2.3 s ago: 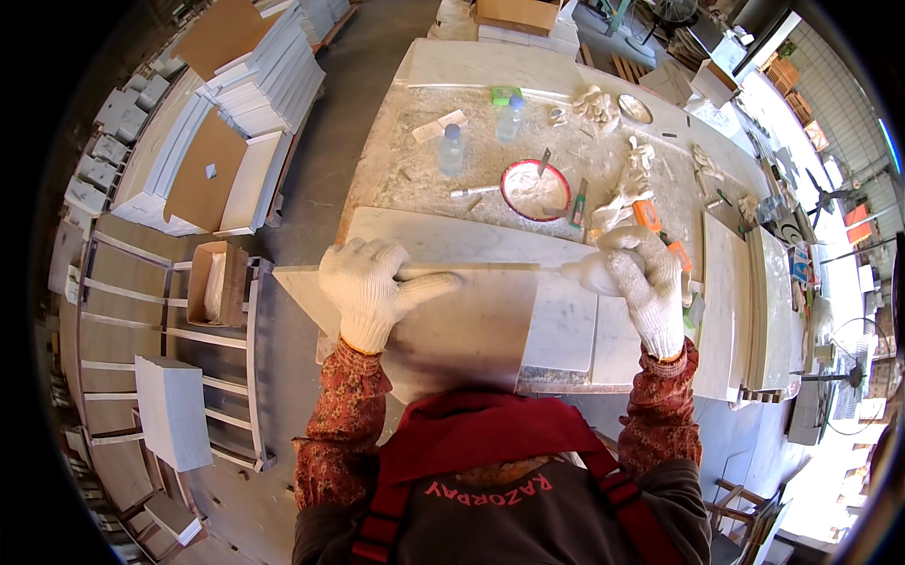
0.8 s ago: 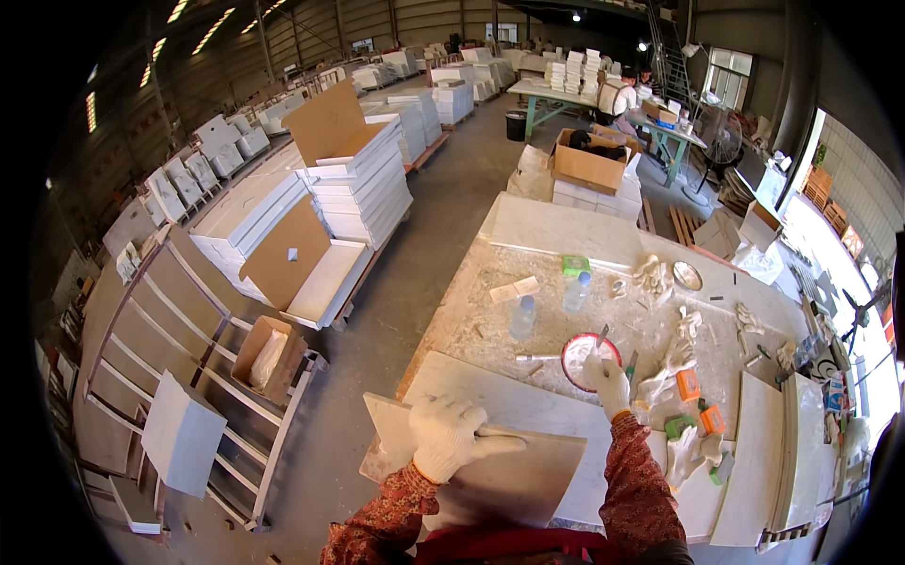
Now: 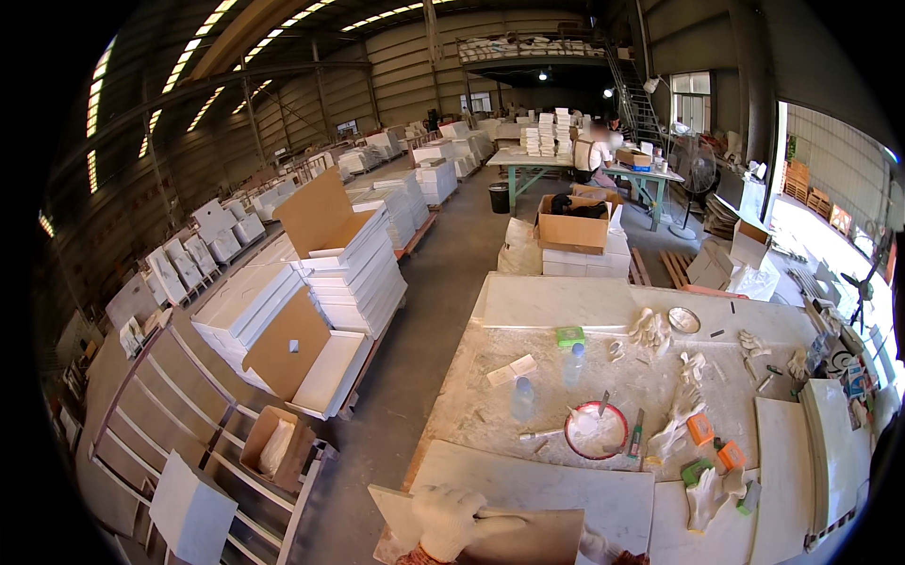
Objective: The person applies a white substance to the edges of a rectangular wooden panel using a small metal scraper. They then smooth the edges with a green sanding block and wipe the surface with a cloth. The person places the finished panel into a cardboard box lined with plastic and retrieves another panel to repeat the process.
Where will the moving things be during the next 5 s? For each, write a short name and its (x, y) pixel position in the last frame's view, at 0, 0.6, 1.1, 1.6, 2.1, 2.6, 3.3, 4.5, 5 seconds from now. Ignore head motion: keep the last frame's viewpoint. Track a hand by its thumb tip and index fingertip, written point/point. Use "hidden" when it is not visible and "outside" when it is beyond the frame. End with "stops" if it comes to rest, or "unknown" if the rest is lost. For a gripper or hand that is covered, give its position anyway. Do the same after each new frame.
white marble-patterned rectangular panel: (488, 534) (493, 549) (517, 553) (492, 555) (504, 557) (505, 562) outside outside outside
small flat metal scraper: (611, 449) (611, 449) (611, 449) (611, 449) (611, 449) (608, 445) (592, 439) (456, 520) (450, 526)
left hand: (520, 518)/(472, 518) (497, 511)/(457, 512) (443, 516)/(440, 528) (402, 521)/(408, 537) (404, 527)/(408, 545) (400, 532)/(407, 551) (393, 542)/(404, 552) (414, 545)/(419, 558) (414, 544)/(418, 557)
right hand: (558, 531)/(542, 525) outside outside (579, 564)/(595, 562) (617, 469)/(617, 469) (618, 442)/(621, 442) (603, 437)/(603, 437) (478, 517)/(471, 512) (474, 520)/(467, 515)

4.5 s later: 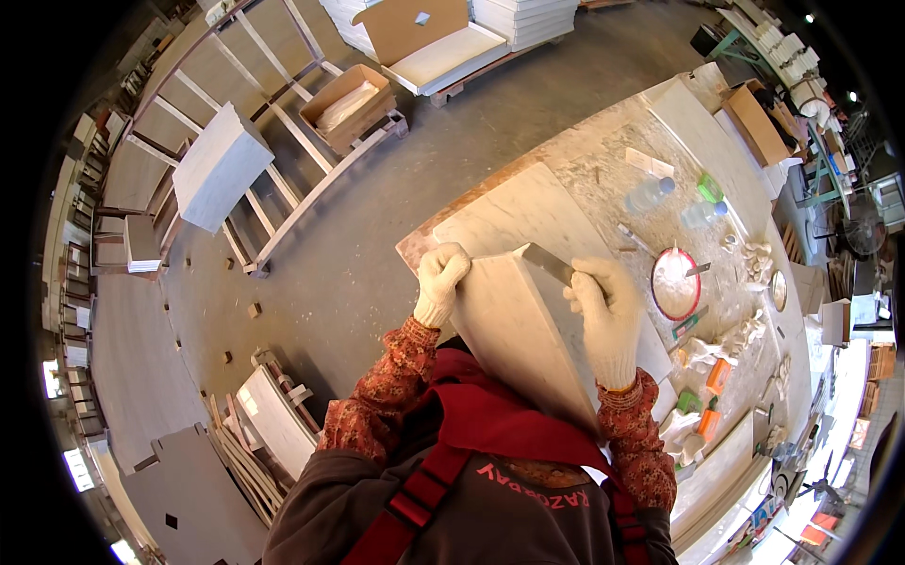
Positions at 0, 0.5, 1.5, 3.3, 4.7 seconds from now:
small flat metal scraper: (550, 263) (540, 265) (667, 279) hidden hidden
small translucent glue bottle: (674, 267) (674, 267) hidden (578, 272) (587, 269)
left hand: (465, 259)/(458, 276) (465, 258)/(458, 275) (446, 247)/(433, 271) (474, 257)/(468, 275) (475, 256)/(472, 273)
right hand: (578, 278)/(574, 266) (572, 278)/(568, 267) (663, 273)/(674, 272) (600, 265)/(596, 248) (610, 262)/(603, 249)

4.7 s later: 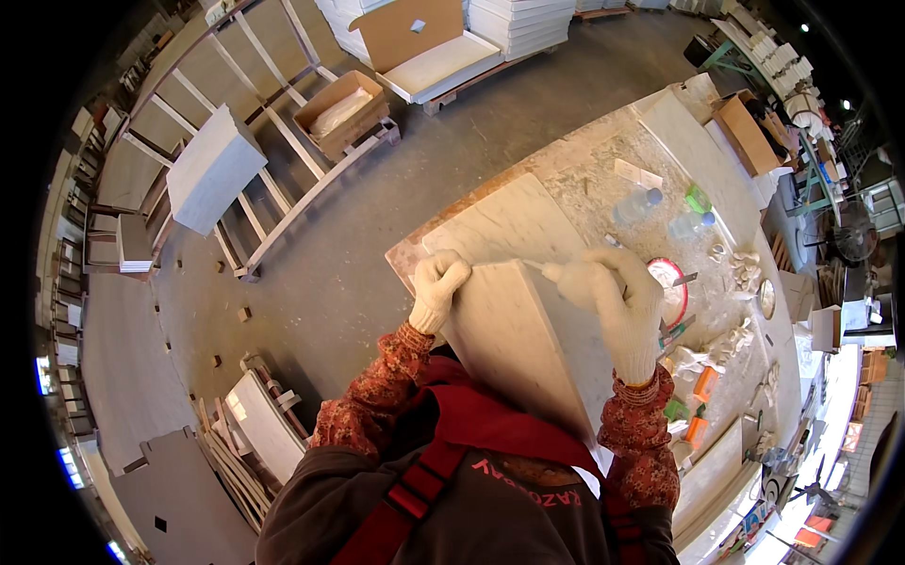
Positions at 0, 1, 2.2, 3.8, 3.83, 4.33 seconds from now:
white marble-patterned rectangular panel: (509, 343) (511, 342) (514, 330) (538, 333) (536, 334) (527, 355)
small translucent glue bottle: (571, 280) (629, 265) hidden hidden hidden hidden
left hand: (463, 265)/(459, 282) (458, 267)/(453, 283) (476, 255)/(473, 271) (591, 307)/(574, 282) (592, 311)/(576, 285) (578, 327)/(572, 304)
right hand: (595, 273)/(588, 259) (634, 256)/(624, 253) (564, 369)/(575, 353) (514, 392)/(501, 370) (510, 390)/(496, 370) (503, 404)/(480, 388)

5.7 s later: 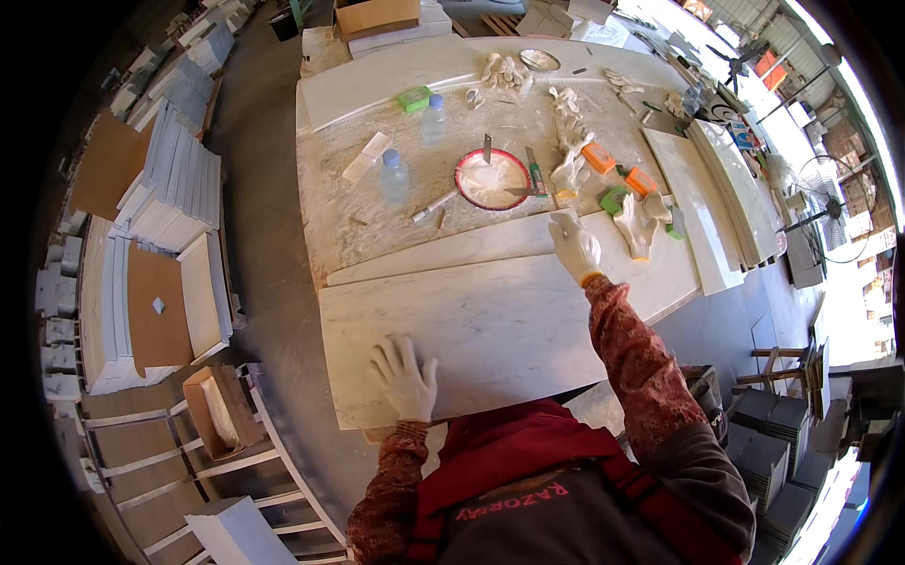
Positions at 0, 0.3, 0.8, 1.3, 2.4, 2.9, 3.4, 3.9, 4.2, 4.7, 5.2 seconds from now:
white marble-patterned rectangular panel: (460, 339) (454, 338) (475, 340) (476, 337) (480, 337) stops
small flat metal scraper: (519, 191) (513, 191) (596, 317) (600, 366) (604, 360) (603, 361) (599, 368) (605, 363) (605, 363) (603, 354) (608, 349)
left hand: (430, 359)/(401, 338) (493, 369)/(473, 346) (551, 389)/(530, 354) (561, 378)/(556, 344) (560, 388)/(560, 341) (548, 383)/(562, 341) (548, 377)/(562, 341) stops
right hand: (550, 227)/(554, 224) (513, 190)/(517, 191) (607, 319)/(597, 310) (610, 376)/(605, 360) (603, 379)/(605, 360) (600, 382)/(605, 359) (593, 374)/(596, 354) (602, 380)/(603, 361) (602, 382)/(603, 362) (600, 371)/(600, 352) (603, 371)/(603, 349)

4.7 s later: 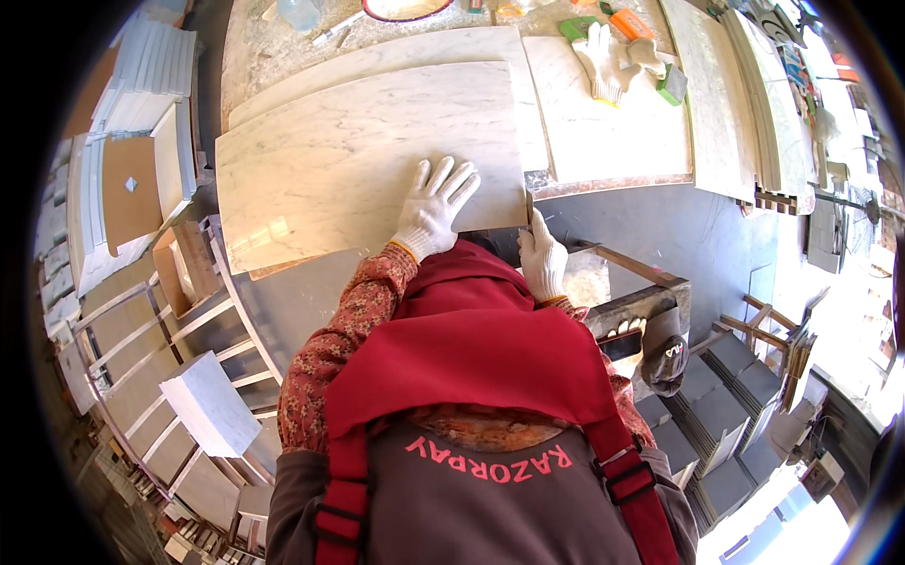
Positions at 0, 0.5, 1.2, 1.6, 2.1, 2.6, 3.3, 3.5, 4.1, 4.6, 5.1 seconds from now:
white marble-patterned rectangular panel: (371, 158) (372, 160) (370, 157) (358, 168) (350, 146) (343, 144) (334, 87) (334, 85) (346, 67) (345, 75) (336, 83)
small flat metal scraper: (530, 209) (539, 205) (529, 195) (551, 205) hidden hidden (453, 85) (482, 103) (534, 196) (495, 70) (619, 207)
left hand: (448, 220)/(475, 177) (447, 218)/(473, 175) (427, 215)/(441, 179) (422, 223)/(441, 181) (380, 190)/(419, 161) (368, 185)/(410, 160) (343, 75)/(383, 74) (357, 68)/(389, 66) (366, 47)/(394, 46) (360, 59)/(389, 54) (354, 74)/(385, 70)
right hand: (527, 232)/(531, 209) (531, 233)/(538, 206) (528, 223)/(531, 199) (552, 223)/(550, 214) (534, 163)/(532, 140) (539, 183)/(536, 150) (511, 73)/(492, 65) (538, 85)/(520, 82) (581, 172)/(574, 166) (560, 64)/(544, 55) (649, 185)/(642, 184)

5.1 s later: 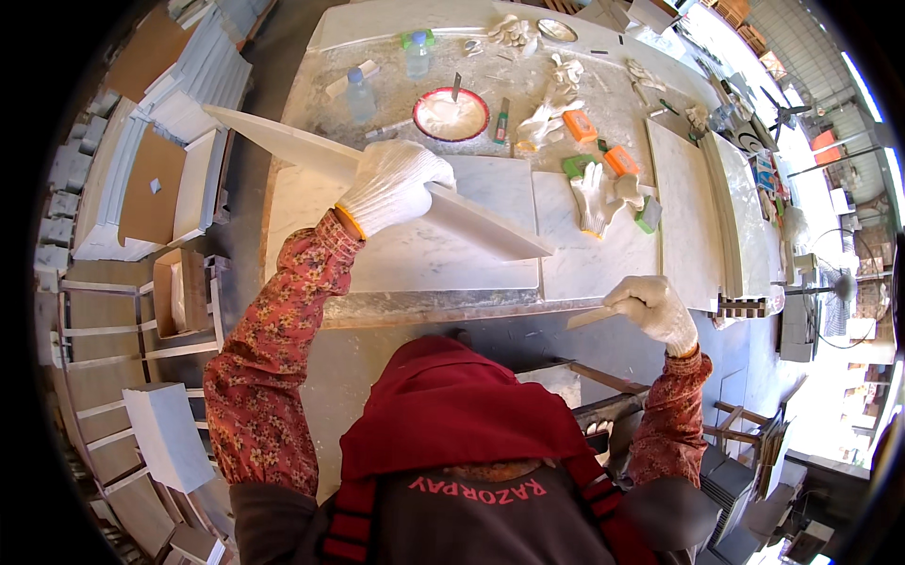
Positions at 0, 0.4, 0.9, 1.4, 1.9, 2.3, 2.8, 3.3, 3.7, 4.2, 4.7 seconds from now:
white marble-patterned rectangular panel: (389, 184) (368, 221) (384, 262) (385, 258) (409, 165) (418, 162) (399, 169) (358, 260) (379, 255) (379, 255) (373, 246)
small flat metal scraper: (591, 316) (589, 272) (533, 218) (585, 277) (615, 190) (549, 178) (613, 187) (443, 131) stops
green and grey sanding block: (648, 215) (648, 215) (648, 215) (648, 215) (648, 215) (648, 215) (648, 215) (648, 215) (648, 215) (652, 218) (650, 234)
left hand: (415, 186)/(437, 190) (395, 249)/(422, 248) (441, 330)/(454, 312) (408, 314)/(431, 294) (419, 123)/(434, 127) (437, 115)/(445, 121) (415, 141)/(426, 147) (392, 331)/(411, 314) (414, 339)/(424, 314) (440, 253)/(436, 227) (443, 254)/(438, 229)
right hand: (615, 300)/(610, 299) (610, 286)/(601, 277) (547, 239)/(546, 225) (583, 294)/(577, 297) (625, 217)/(625, 204) (592, 218)/(570, 197) (623, 219)/(620, 196) (460, 138)/(461, 131) (518, 194)/(531, 180) (637, 228)/(664, 238) (640, 238)/(664, 250)

